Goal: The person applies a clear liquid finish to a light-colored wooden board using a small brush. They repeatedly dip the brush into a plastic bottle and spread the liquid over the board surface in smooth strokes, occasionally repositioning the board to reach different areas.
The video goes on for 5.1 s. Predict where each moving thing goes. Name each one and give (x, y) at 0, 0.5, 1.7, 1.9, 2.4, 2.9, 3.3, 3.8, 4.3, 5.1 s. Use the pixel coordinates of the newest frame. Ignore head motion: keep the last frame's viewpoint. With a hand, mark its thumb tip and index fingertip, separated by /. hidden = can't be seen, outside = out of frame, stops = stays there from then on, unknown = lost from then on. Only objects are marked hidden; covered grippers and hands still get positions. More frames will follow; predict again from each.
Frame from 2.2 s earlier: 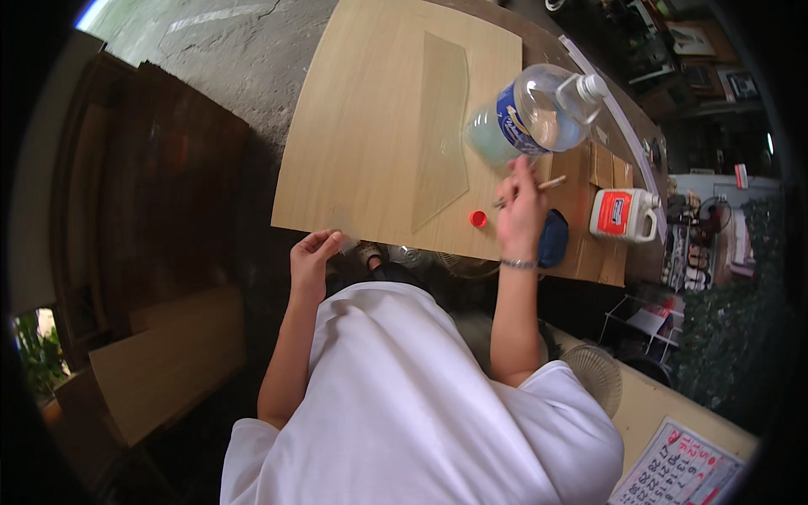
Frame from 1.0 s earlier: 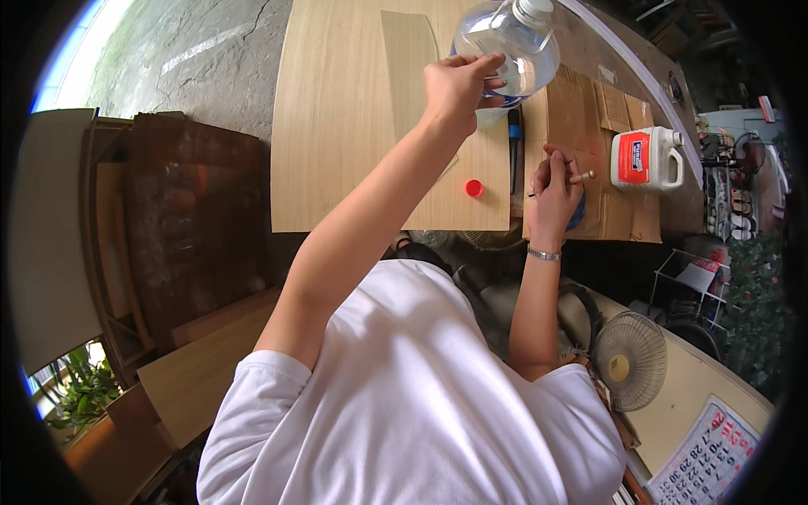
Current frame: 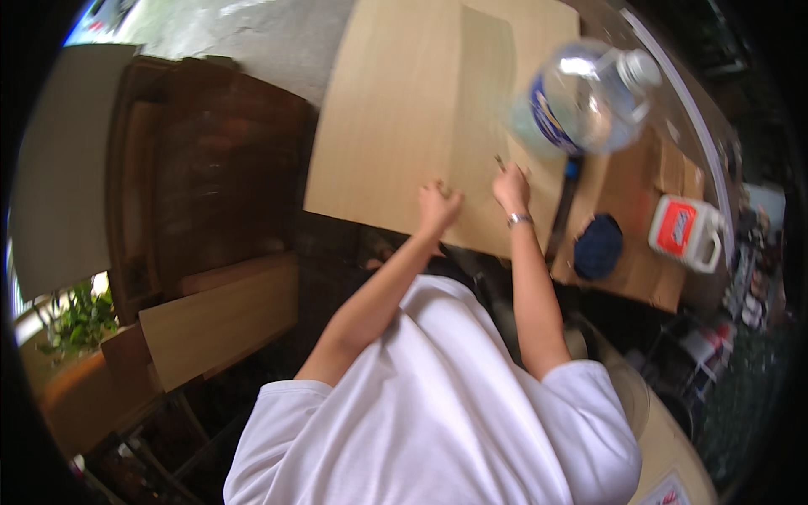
pen-shaped glass cutter: (504, 169) (499, 169) (430, 182) (417, 184) (455, 198) (542, 241) (538, 230) (544, 229) (542, 233) (610, 275)
long clear glass sheet: (482, 107) (475, 97) (429, 112) (415, 116) (415, 119) (412, 116) (410, 109) stops
left hand: (460, 194)/(437, 184) (461, 192)/(439, 185) (373, 189)/(370, 186) (363, 193)/(360, 190) (378, 197)/(375, 194) (382, 181)/(378, 179) (340, 185)/(327, 185) (322, 196)/(312, 200) (319, 192)/(311, 195) (309, 193)/(305, 195)
right hand: (500, 173)/(506, 172) (494, 173)/(498, 172) (428, 189)/(432, 186) (417, 190)/(420, 189) (447, 191)/(447, 191) (537, 227)/(536, 228) (527, 217)/(530, 222) (534, 217)/(536, 222) (538, 220)/(538, 224) (603, 262)/(602, 266)

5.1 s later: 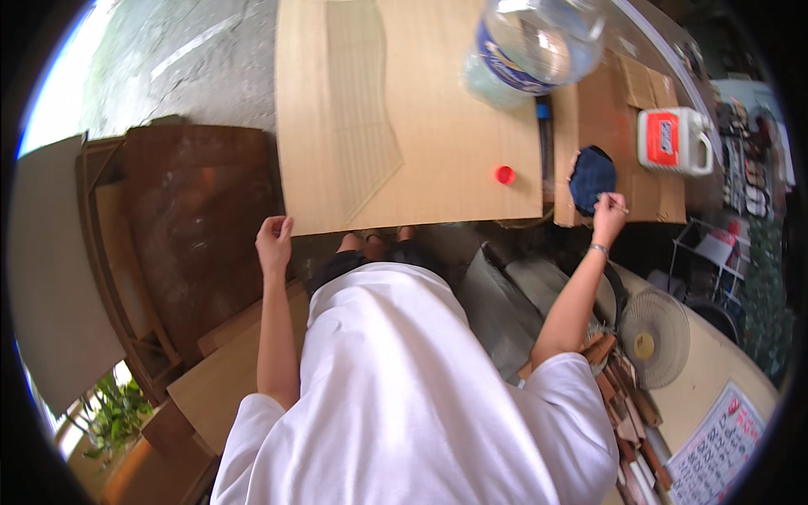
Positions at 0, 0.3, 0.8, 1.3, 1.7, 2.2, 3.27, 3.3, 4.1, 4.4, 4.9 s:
pen-shaped glass cutter: (612, 205) (597, 200) (425, 48) outside outside outside (396, 66) (397, 68) (397, 144) (398, 170) (400, 207)
left hand: (290, 217)/(286, 221) (296, 207)/(286, 203) (345, 153)/(339, 106) (357, 158)/(351, 108) stops
right hand: (601, 194)/(601, 198) (593, 185)/(587, 181) (399, 42)/(405, 44) outside outside outside/(368, 2) (370, 68)/(377, 72) (371, 72)/(377, 76) (373, 138)/(379, 139) (375, 160)/(381, 162) (378, 197)/(381, 195)

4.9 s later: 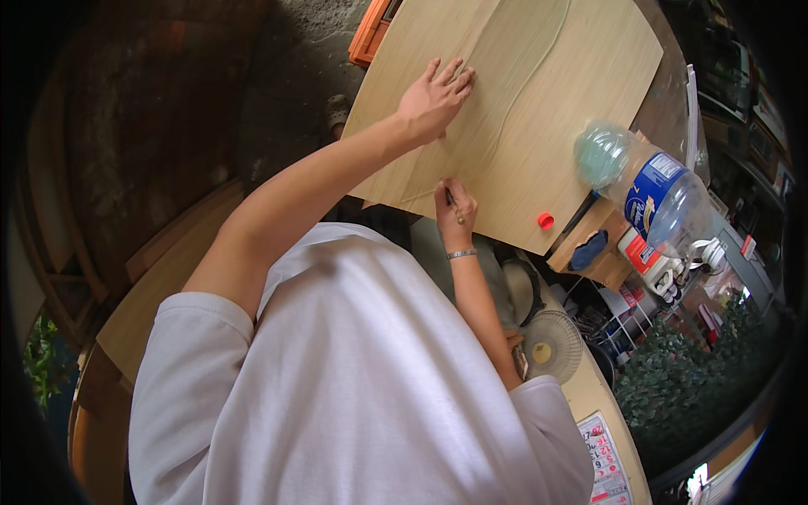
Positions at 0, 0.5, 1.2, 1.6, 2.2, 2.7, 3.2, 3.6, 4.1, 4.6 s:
pen-shaped glass cutter: (453, 203) (521, 207) (488, 143) (486, 139) (445, 198) (443, 198) (443, 198) (443, 198) (443, 198) (455, 207)
long clear glass sheet: (486, 86) (486, 86) (466, 66) (468, 54) (477, 91) (482, 92) (479, 91) (485, 88) (434, 61) (431, 77)
left hand: (438, 132)/(473, 81) (434, 142)/(426, 107) (427, 162)/(404, 147) (408, 144)/(394, 136) (429, 168)/(420, 162) (435, 169)/(426, 163) (427, 166)/(419, 162) (430, 167)/(422, 163) (404, 158)/(396, 155) (356, 164)/(338, 161)
right hand: (441, 185)/(444, 185) (518, 187)/(513, 187) (483, 147)/(475, 152) (483, 148)/(477, 151) (445, 208)/(452, 207) (473, 173)/(469, 178) (466, 170)/(466, 175) (473, 170)/(473, 175) (505, 179)/(503, 188) (451, 210)/(456, 208)

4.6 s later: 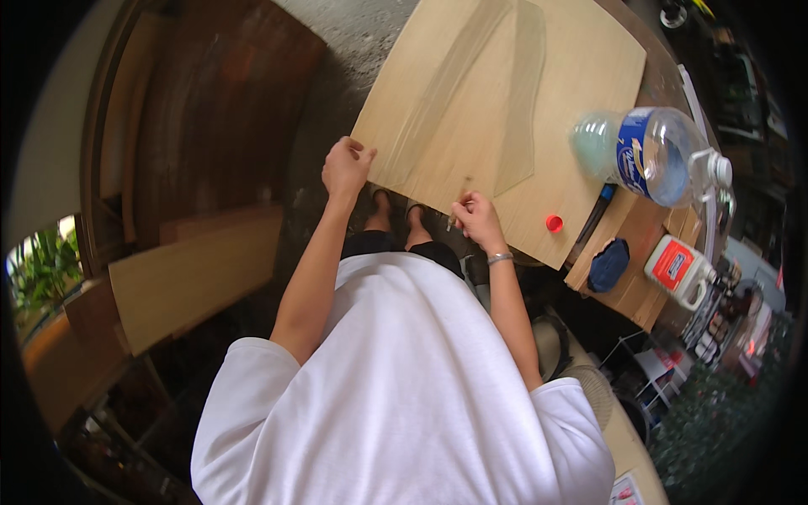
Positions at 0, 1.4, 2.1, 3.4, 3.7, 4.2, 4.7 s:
pen-shaped glass cutter: (460, 205) (422, 154) (391, 161) (409, 146) (410, 153) (403, 158) (432, 160)
long clear glass sheet: (438, 95) (423, 108) (421, 111) (419, 119) (425, 115) (429, 112) (424, 119)
left hand: (370, 155)/(355, 153) (386, 181)/(385, 182) (389, 179)/(389, 179) (386, 199)/(385, 196) (394, 185)/(393, 186) (401, 179)/(400, 180) (397, 188)/(395, 188)
right hand: (454, 206)/(460, 206) (401, 163)/(404, 159) (382, 174)/(385, 170) (391, 153)/(392, 153) (395, 163)/(397, 161) (391, 170)/(395, 166) (413, 171)/(416, 171)

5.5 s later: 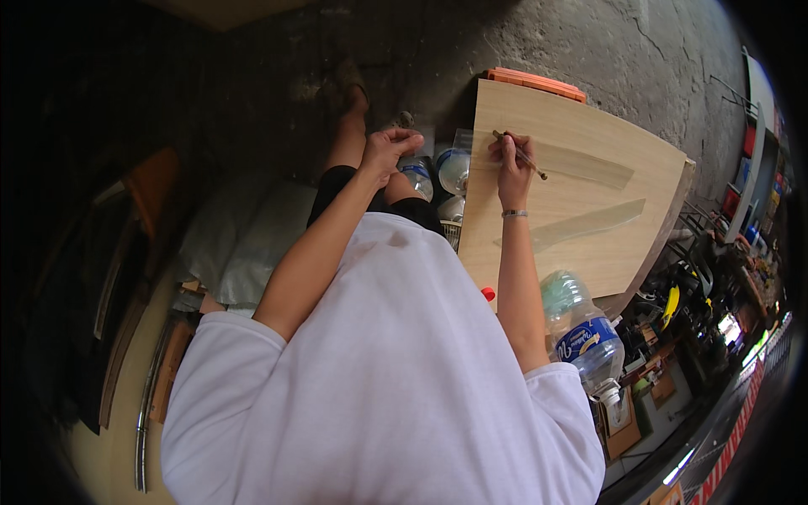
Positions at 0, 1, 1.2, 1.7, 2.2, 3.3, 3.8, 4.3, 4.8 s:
pen-shaped glass cutter: (519, 154) (508, 146) (504, 146) (521, 162) (513, 160) (496, 176) (524, 161) (511, 153) (502, 153)
bunch of small glass strips: (423, 139) (463, 149) (463, 148) (448, 148) (454, 150) (463, 150) (439, 147) (464, 152) (465, 150)
left hand: (425, 139)/(423, 136) (470, 145)/(465, 142) (469, 147)/(464, 143) (452, 150)/(448, 146) (459, 151)/(454, 146) (469, 152)/(464, 148) (442, 149)/(438, 145) (467, 152)/(463, 149) (470, 151)/(466, 150)
right hand: (508, 137)/(504, 138) (489, 137)/(493, 138) (485, 138)/(491, 139) (506, 145)/(504, 146) (498, 143)/(498, 143) (481, 165)/(486, 165) (512, 145)/(509, 145) (493, 142)/(496, 145) (483, 148)/(491, 152)

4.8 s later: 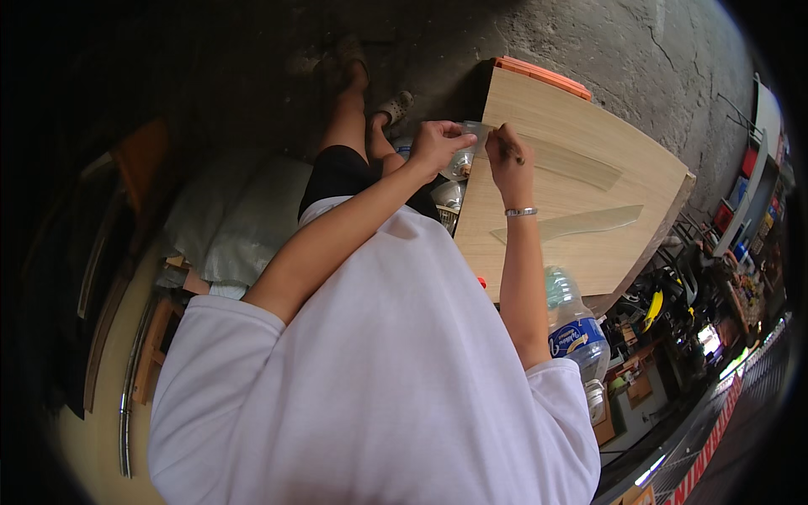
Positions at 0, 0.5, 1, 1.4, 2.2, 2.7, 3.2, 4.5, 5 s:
pen-shaped glass cutter: (509, 145) (526, 153) (521, 156) (512, 147) (522, 156) (515, 147) (480, 287) (489, 276) (512, 189)
long clear glass sheet: (552, 158) (549, 163) (550, 161) (549, 161) (555, 165) (563, 170) (553, 170) (553, 170) (542, 161)
bunch of small glass strips: (470, 138) (449, 140) (464, 140) (470, 141) (443, 137) (411, 121) (578, 346) hidden hidden
left hand: (475, 139)/(470, 137) (453, 141)/(450, 137) (469, 141)/(465, 139) (474, 142)/(471, 141) (443, 141)/(439, 138) (412, 118)/(411, 114) (582, 350)/(577, 336) (479, 97)/(463, 80) (465, 149)/(460, 143)
right hand: (490, 138)/(497, 143) (517, 134)/(515, 138) (506, 139)/(507, 141) (496, 136)/(502, 141) (512, 137)/(508, 138) (513, 135)/(506, 137) (495, 268)/(488, 264) (497, 259)/(493, 255) (503, 169)/(502, 171)

